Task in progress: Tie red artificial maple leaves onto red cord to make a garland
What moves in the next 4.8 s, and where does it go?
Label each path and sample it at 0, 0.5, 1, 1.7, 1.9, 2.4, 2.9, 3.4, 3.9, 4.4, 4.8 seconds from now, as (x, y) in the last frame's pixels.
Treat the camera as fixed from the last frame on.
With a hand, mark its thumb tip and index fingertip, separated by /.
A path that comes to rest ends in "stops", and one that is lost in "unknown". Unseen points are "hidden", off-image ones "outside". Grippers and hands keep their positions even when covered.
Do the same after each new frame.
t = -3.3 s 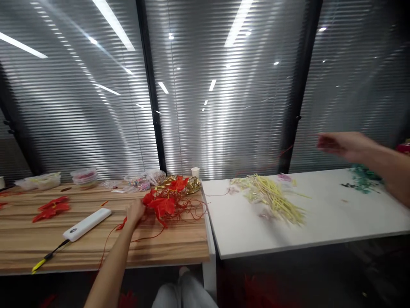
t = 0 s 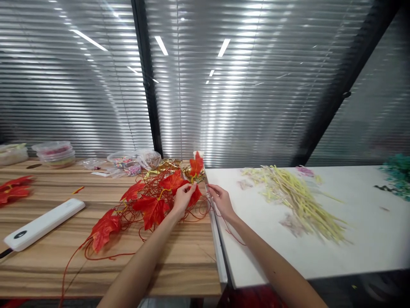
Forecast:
red-orange maple leaf sprig: (195, 178) (191, 187) (194, 185) (170, 179) (167, 177) (189, 174) (178, 169) (200, 190) (203, 194) stops
left hand: (197, 185)/(196, 193) (199, 187)/(199, 186) (201, 188)/(202, 189) (175, 175)/(176, 175) (172, 174)/(173, 176) (192, 175)/(198, 179) (182, 170)/(190, 169) (206, 191)/(209, 192) (208, 198)/(210, 198) stops
right hand: (210, 189)/(207, 185) (208, 190)/(205, 190) (205, 194)/(202, 192) (209, 199)/(206, 199) (211, 198)/(209, 198) (216, 185)/(214, 186) (216, 186)/(213, 186) (214, 186)/(212, 186) (213, 189)/(211, 188) (212, 190)/(210, 189) (211, 191)/(209, 192)

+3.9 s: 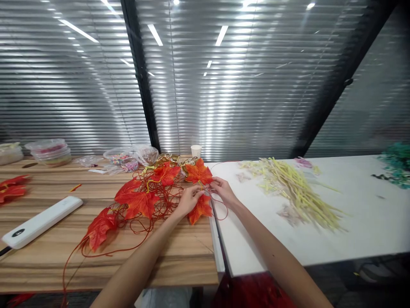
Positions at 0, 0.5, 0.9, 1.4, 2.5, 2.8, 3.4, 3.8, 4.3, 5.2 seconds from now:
right hand: (210, 183)/(208, 182) (209, 183)/(207, 183) (208, 185)/(206, 186) (207, 185)/(205, 187) (206, 186)/(204, 187) stops

